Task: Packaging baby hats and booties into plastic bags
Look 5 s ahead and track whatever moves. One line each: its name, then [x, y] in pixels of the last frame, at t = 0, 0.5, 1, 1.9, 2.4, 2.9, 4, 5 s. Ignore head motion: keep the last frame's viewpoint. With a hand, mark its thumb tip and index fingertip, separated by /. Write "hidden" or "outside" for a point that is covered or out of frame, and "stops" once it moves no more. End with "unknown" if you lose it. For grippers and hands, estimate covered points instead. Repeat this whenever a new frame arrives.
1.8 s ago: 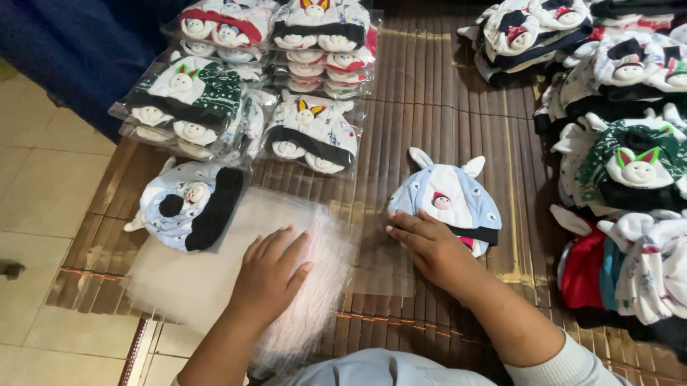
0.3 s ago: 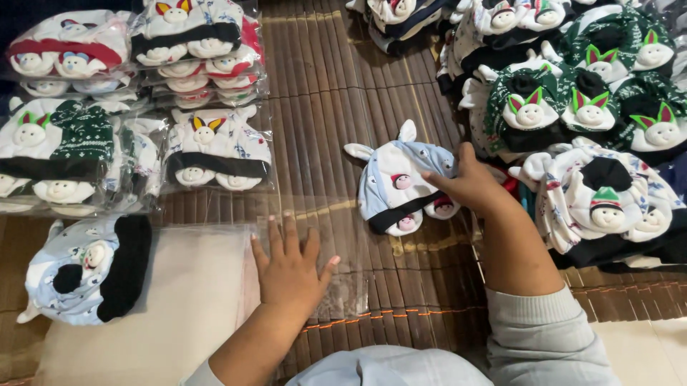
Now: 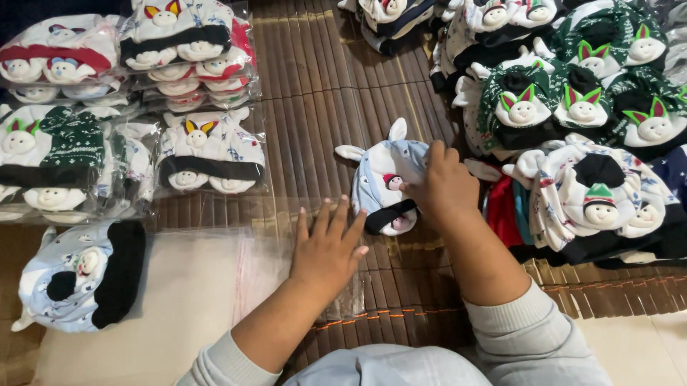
light blue eared baby hat with matching booties: [393, 180] [380, 173] [377, 176] [411, 157] [416, 153] [418, 152] [401, 227] [384, 197]
clear plastic bag: [307, 261] [312, 262] [315, 265] [336, 194] [335, 159] [336, 154] [327, 141] [368, 169]
left hand: [364, 249]/[361, 210] [362, 251]/[355, 217] [367, 276]/[340, 233] [367, 259]/[367, 245] [359, 222]/[353, 202] [341, 209]/[339, 203] [334, 194]/[333, 188] [373, 201]/[376, 195]
right hand: [406, 191]/[434, 159] [376, 199]/[369, 177] [362, 231]/[359, 204] [435, 191]/[424, 166] [440, 181]/[412, 163] [424, 188]/[422, 160] [434, 261]/[414, 228] [396, 238]/[402, 208]

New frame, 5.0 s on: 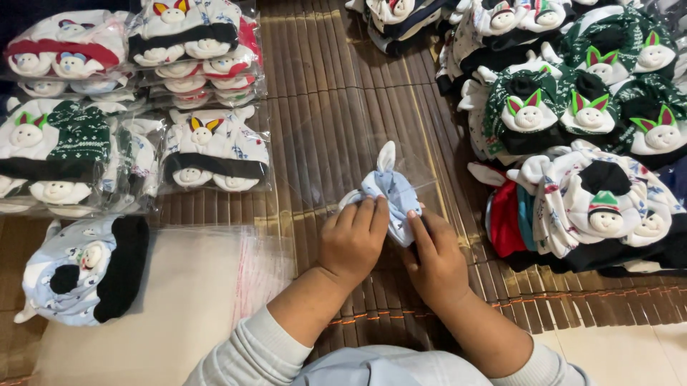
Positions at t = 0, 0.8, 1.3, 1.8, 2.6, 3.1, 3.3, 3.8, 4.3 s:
light blue eared baby hat with matching booties: [390, 199] [376, 196] [368, 193] [377, 183] [375, 181] [376, 180] [373, 178] [364, 165] [364, 163]
clear plastic bag: [376, 172] [348, 172] [340, 180] [357, 176] [379, 185] [376, 187] [372, 188] stops
left hand: [380, 204]/[383, 198] [414, 235]/[416, 222] [404, 238]/[413, 208] [422, 253]/[435, 223] [424, 252]/[437, 221] [426, 257]/[440, 229] [425, 256]/[438, 235] [420, 254]/[436, 230] [383, 234]/[377, 196]
right hand: [400, 241]/[409, 211] [408, 225]/[406, 209] [397, 239]/[402, 219] [408, 234]/[410, 208] [384, 225]/[396, 200] [379, 230]/[358, 211] [363, 231]/[354, 200] [353, 217]/[349, 182] [406, 284]/[391, 250]

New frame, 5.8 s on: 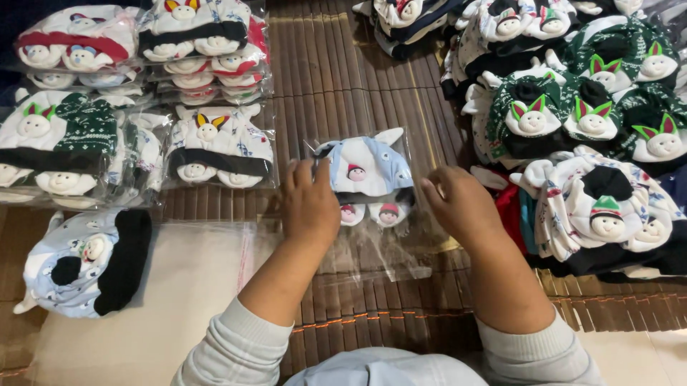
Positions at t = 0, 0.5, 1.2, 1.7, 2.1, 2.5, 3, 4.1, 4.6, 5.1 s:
clear plastic bag: [368, 204] [361, 204] [361, 206] [361, 204] [364, 207] [365, 206] [368, 208] [369, 203] [364, 205] [363, 188]
left hand: [329, 187]/[325, 161] [359, 175]/[357, 142] [360, 174]/[356, 144] [363, 175]/[358, 150] [344, 186]/[338, 163] [320, 222]/[307, 206] [319, 226]/[312, 222] [305, 215]/[311, 212] [314, 227]/[312, 225] [311, 222]/[312, 218]
right hand: [422, 188]/[429, 186] [367, 167]/[365, 141] [366, 166]/[364, 142] [363, 171]/[363, 143] [408, 160]/[408, 146] [418, 223]/[423, 212] [421, 225]/[423, 222] [433, 212]/[430, 209] [415, 231]/[416, 228] [426, 224]/[423, 221]

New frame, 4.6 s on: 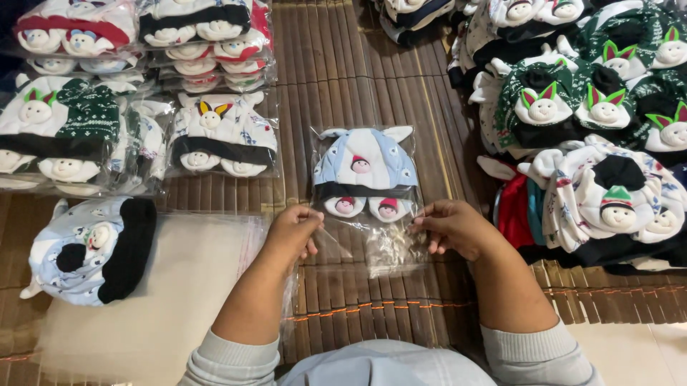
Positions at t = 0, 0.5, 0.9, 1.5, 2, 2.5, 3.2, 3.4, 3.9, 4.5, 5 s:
clear plastic bag: [367, 195] [366, 178] [369, 165] [370, 166] [368, 168] [365, 168] [371, 175] stops
left hand: [318, 217]/[316, 216] [314, 212]/[316, 209] [315, 200]/[314, 194] [326, 218]/[322, 211] [317, 204]/[315, 204] [312, 201]/[310, 201] [343, 183]/[338, 165] [363, 161]/[361, 128] [366, 167]/[366, 135] [364, 168]/[365, 139] [361, 166]/[360, 137]
right hand: [419, 221]/[419, 219] [429, 214]/[427, 211] [434, 198]/[438, 190] [426, 213]/[430, 202] [427, 211]/[430, 209] [426, 212]/[429, 209] [400, 171]/[409, 154] [372, 163]/[379, 136] [371, 167]/[374, 139] stops

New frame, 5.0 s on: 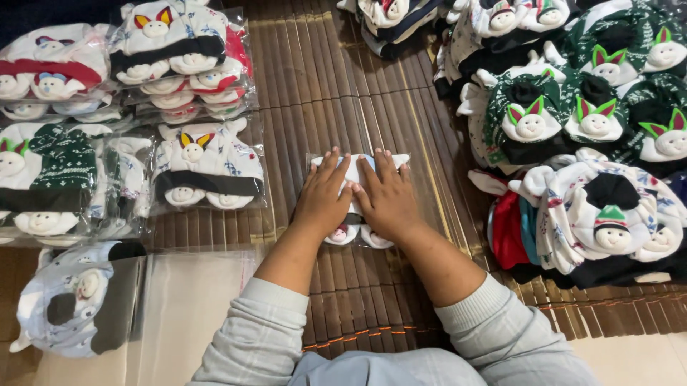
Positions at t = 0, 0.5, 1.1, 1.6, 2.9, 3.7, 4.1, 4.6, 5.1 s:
light blue eared baby hat with matching booties: [357, 196] [358, 198] [352, 207] [342, 216] [212, 157] stops
clear plastic bag: [359, 198] [358, 201] [355, 209] [344, 218] [213, 159] stops
white baby hat with round ears and navy brim: [393, 13] [393, 13] [393, 13] [393, 13] [393, 13] [393, 13] [393, 13] [393, 13] outside
left hand: [350, 185]/[348, 155] [323, 171]/[324, 149] [312, 210]/[318, 211] [317, 220]/[311, 212] [255, 195]/[234, 150] [350, 196]/[337, 158] [346, 195]/[334, 161] stops
right hand: [355, 188]/[362, 160] [338, 237]/[339, 183] [343, 263]/[333, 212] [342, 286]/[334, 230] [352, 271]/[348, 226] [361, 257]/[360, 220] [388, 149]/[395, 129] outside/[436, 1] outside/[450, 3]

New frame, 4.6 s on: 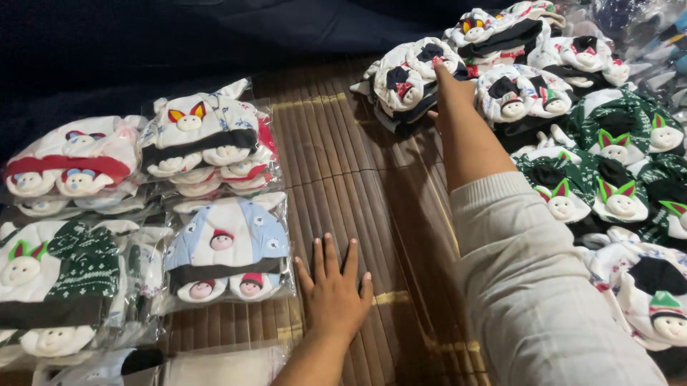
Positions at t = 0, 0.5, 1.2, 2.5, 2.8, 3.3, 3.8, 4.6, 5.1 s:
white baby hat with round ears and navy brim: [414, 75] [415, 76] [412, 46] [385, 294] [384, 293] [403, 335] stops
white bootie with navy cuff and snowman face: [401, 86] [403, 88] [403, 52] [353, 283] [351, 278] [308, 290] [303, 288] [303, 305] [303, 305]
white bootie with navy cuff and snowman face: [436, 58] [439, 59] [448, 33] [406, 280] [404, 278] [452, 264] [457, 270] [452, 266] [469, 265]
left hand: [367, 276]/[351, 239] [366, 273]/[351, 236] [368, 274]/[353, 238] [374, 314]/[365, 261] [358, 297]/[364, 259] [317, 321]/[326, 282] [303, 329]/[318, 290] [373, 327]/[389, 296] [379, 314]/[387, 297]
right hand: [439, 61]/[453, 78] [425, 71]/[465, 79] [432, 42]/[451, 43] [407, 306]/[401, 262] [413, 295]/[397, 270] [449, 290]/[446, 253] [400, 309]/[390, 292] [446, 304]/[429, 265] [484, 278]/[474, 252]

